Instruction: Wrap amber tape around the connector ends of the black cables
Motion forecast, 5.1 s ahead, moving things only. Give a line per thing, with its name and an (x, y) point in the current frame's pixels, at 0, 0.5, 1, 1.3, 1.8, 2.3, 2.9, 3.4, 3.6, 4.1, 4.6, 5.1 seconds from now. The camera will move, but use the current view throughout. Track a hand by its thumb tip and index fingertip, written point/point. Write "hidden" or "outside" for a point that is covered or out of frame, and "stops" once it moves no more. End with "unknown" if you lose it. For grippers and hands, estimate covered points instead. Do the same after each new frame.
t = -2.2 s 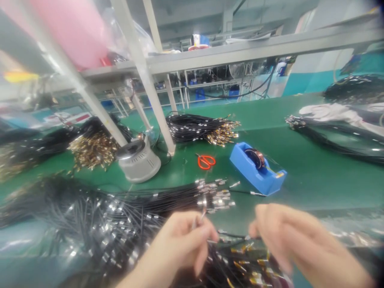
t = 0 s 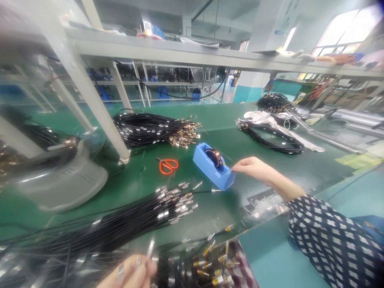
small bunch of black cables with connectors: hidden hidden (140, 262) (131, 279) (134, 277) (120, 273) outside (129, 279) (132, 281) (133, 284) (127, 285) (124, 284)
piece of amber tape: hidden (233, 171) (180, 240) (156, 268) (150, 256) (152, 249) (129, 257) (142, 272) (143, 273) (141, 272) (138, 271) (135, 267)
right hand: (233, 168)/(232, 172) (233, 172)/(233, 177) (182, 232)/(185, 245) (155, 263)/(160, 278) (164, 246)/(156, 256) (151, 251)/(155, 259) (121, 270)/(132, 265) (142, 276)/(148, 282) (144, 273)/(150, 284) (144, 274)/(149, 284) (141, 272)/(145, 287) (143, 259)/(144, 258)

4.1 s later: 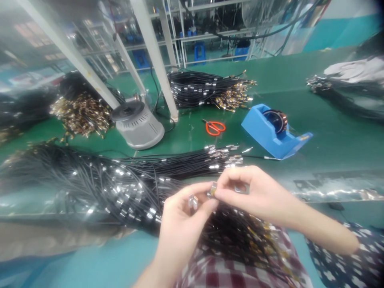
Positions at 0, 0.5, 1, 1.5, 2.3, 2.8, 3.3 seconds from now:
piece of amber tape: (213, 193) (211, 191) (206, 188) (206, 190) hidden hidden hidden
left hand: (217, 200)/(211, 188) (211, 188)/(211, 187) (213, 193)/(202, 198) (211, 194)/(203, 200) (217, 205)/(210, 215) (226, 204)/(217, 200) (212, 197)/(213, 197)
right hand: (217, 194)/(220, 202) (215, 192)/(218, 203) (217, 184)/(211, 185) (210, 188)/(211, 197) (207, 204)/(210, 199) (211, 188)/(213, 188) (213, 185)/(216, 190)

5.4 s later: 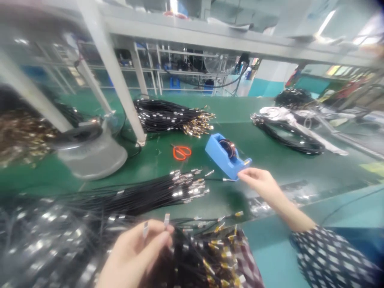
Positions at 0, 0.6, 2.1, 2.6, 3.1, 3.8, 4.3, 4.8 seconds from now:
small bunch of black cables with connectors: (161, 230) (161, 233) hidden (149, 230) (155, 231) (153, 233) (150, 232) (150, 231)
piece of amber tape: (238, 175) (179, 234) hidden (164, 219) (161, 226) (161, 226) (156, 227) (158, 227)
right hand: (237, 174)/(238, 179) (182, 224)/(182, 239) (206, 123)/(204, 125) (160, 228)/(169, 230) (161, 228)/(167, 232) (160, 227)/(166, 234) (161, 220)/(162, 233) (159, 228)/(162, 235)

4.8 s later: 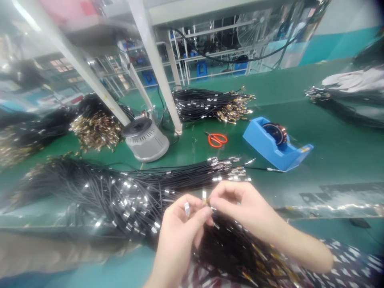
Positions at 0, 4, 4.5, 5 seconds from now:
small bunch of black cables with connectors: (200, 204) hidden (220, 211) (223, 221)
piece of amber tape: hidden (305, 156) (238, 211) (232, 212)
right hand: (210, 203)/(212, 210) (307, 160)/(308, 163) (245, 204)/(251, 224) (237, 206)/(247, 228)

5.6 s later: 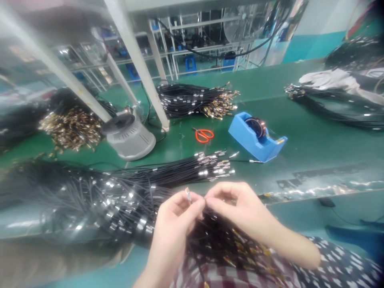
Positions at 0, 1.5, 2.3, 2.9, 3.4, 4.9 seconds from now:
small bunch of black cables with connectors: (190, 200) (197, 203) (197, 203) (192, 201) (193, 204) hidden
piece of amber tape: (205, 200) (197, 203) (197, 201) (193, 200) (193, 199) hidden
left hand: (206, 200)/(200, 205) (200, 207)/(201, 193) (205, 207)/(198, 214) (199, 203)/(196, 212) (197, 205)/(198, 216) (187, 187)/(189, 185)
right hand: (205, 202)/(206, 208) (198, 202)/(203, 209) (197, 202)/(203, 208) (195, 200)/(198, 201) (192, 198)/(197, 204) (224, 246)/(208, 222)

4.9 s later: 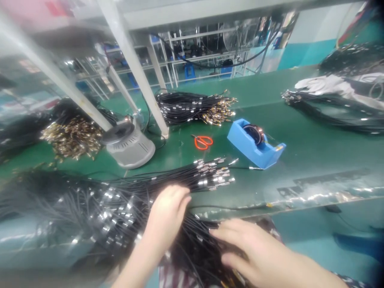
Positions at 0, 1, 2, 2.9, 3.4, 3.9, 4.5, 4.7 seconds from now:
small bunch of black cables with connectors: hidden (190, 180) (188, 180) (184, 174) (148, 156) (180, 172) (177, 177) (195, 185)
left hand: (186, 197)/(189, 195) (185, 192)/(189, 184) (189, 188)/(187, 187) (182, 181)/(175, 182) (169, 160)/(156, 190) (197, 179)/(186, 204) (196, 183)/(191, 203) (208, 192)/(211, 198)
right hand: (226, 263)/(209, 236) (229, 264)/(212, 234) (228, 264)/(211, 233) (228, 264)/(212, 228) (212, 263)/(197, 230) (231, 268)/(225, 250) (228, 221)/(229, 226) (231, 202)/(231, 204)

